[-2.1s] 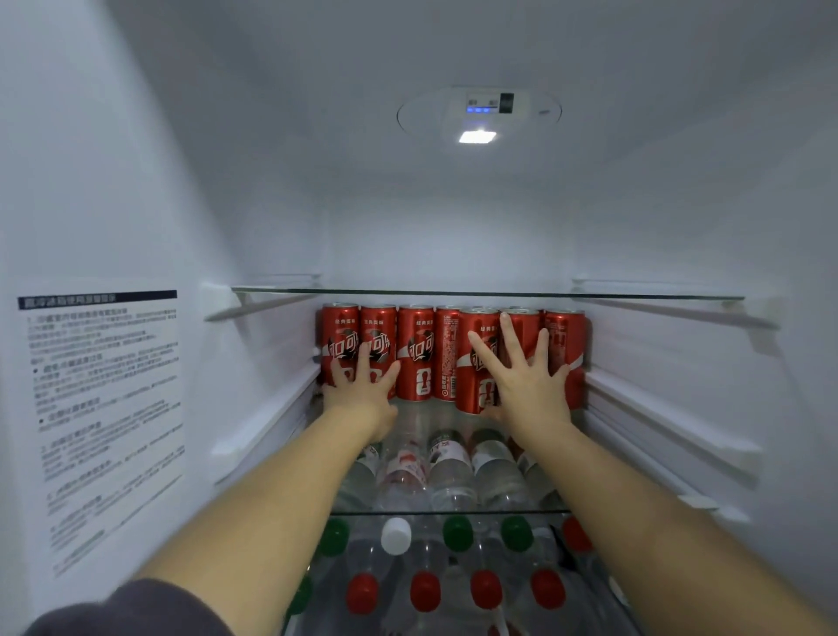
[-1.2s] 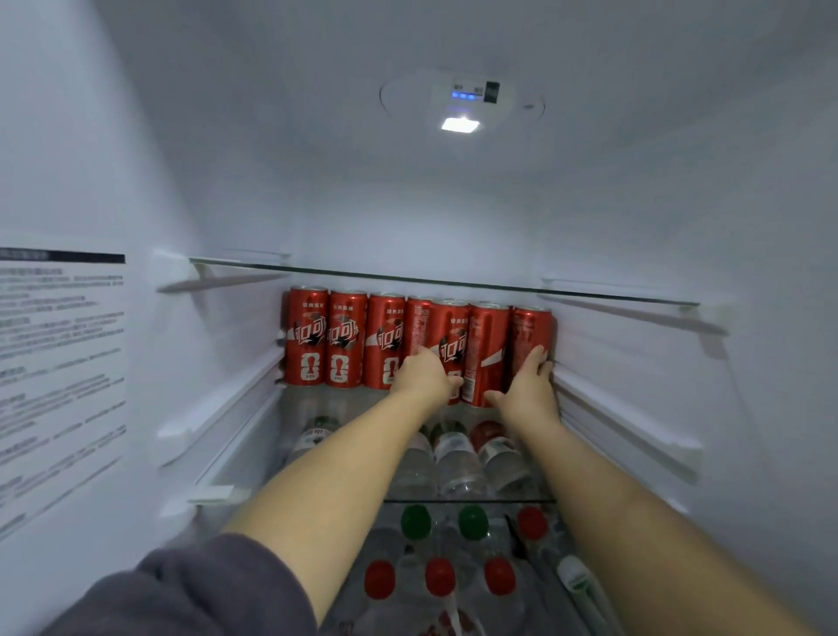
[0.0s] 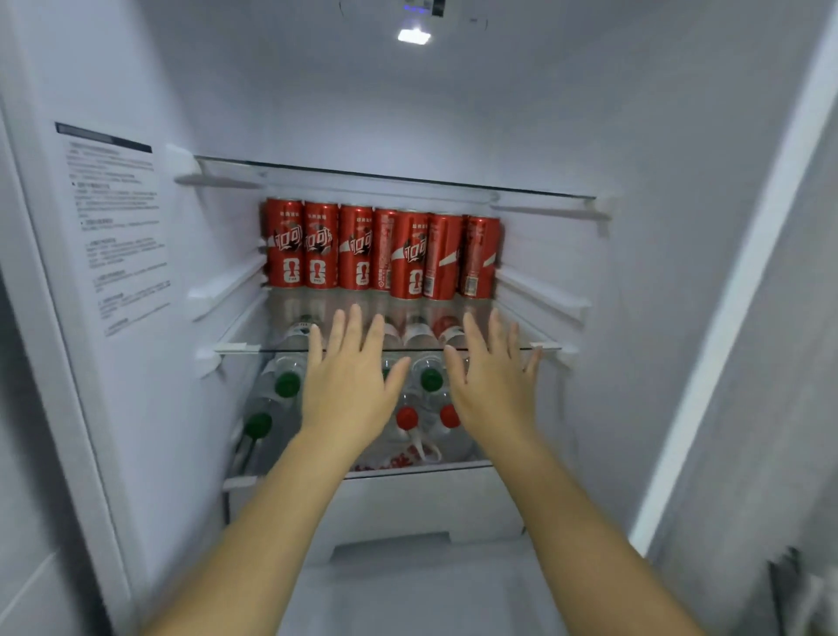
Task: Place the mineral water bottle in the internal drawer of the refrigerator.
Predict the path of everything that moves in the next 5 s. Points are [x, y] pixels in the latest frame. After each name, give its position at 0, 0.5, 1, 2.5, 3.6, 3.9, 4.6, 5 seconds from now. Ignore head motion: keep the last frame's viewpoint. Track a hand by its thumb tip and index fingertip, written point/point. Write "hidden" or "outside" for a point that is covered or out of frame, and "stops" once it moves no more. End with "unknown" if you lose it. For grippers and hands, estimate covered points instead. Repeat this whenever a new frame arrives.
left hand: [406, 348]/[376, 304] [529, 594]/[502, 513] outside outside outside outside outside outside
right hand: [450, 341]/[470, 308] [624, 553]/[597, 462] outside outside outside outside outside outside

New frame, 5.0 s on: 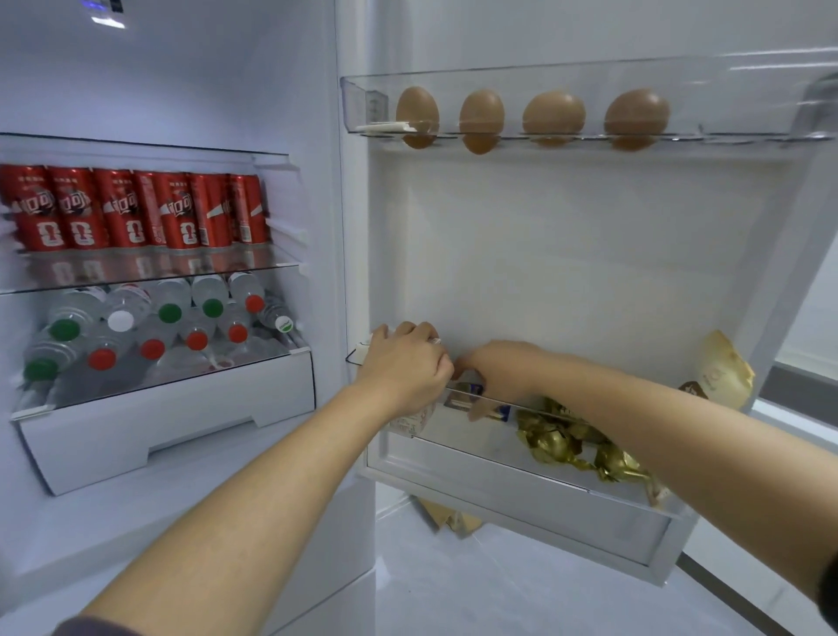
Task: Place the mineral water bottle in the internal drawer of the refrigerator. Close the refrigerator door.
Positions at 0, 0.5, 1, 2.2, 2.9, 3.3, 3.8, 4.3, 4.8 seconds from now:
white refrigerator door: [550, 243] [550, 243] [550, 243] [553, 268] [549, 290] [464, 332] [377, 305] [220, 268] [145, 226]
small blue and yellow packet: [477, 401] [475, 400] hidden [583, 501] hidden hidden hidden hidden hidden
left hand: [439, 347]/[435, 361] [441, 348]/[433, 360] [532, 412]/[523, 406] [694, 583]/[607, 498] outside/[419, 566] outside unknown
right hand: [464, 417]/[451, 377] [477, 414]/[463, 370] [554, 398]/[584, 432] outside/[831, 425] outside/[768, 475] unknown

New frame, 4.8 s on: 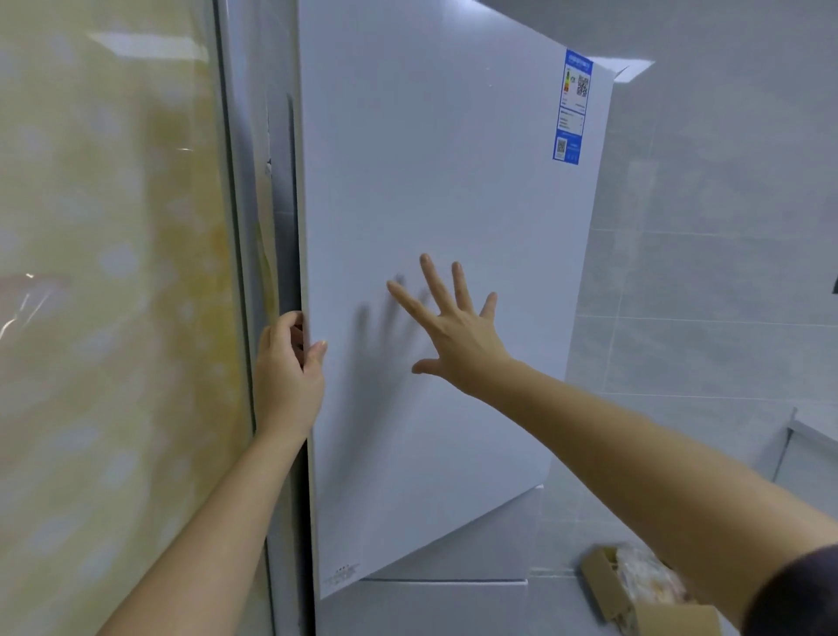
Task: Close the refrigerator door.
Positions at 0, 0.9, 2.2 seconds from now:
white refrigerator door: [452, 269] [445, 245] [448, 242]
left hand: [320, 339]/[302, 315] [322, 320]/[292, 317] [321, 309]/[297, 305]
right hand: [415, 367]/[396, 279] [418, 348]/[408, 274] [410, 336]/[399, 271]

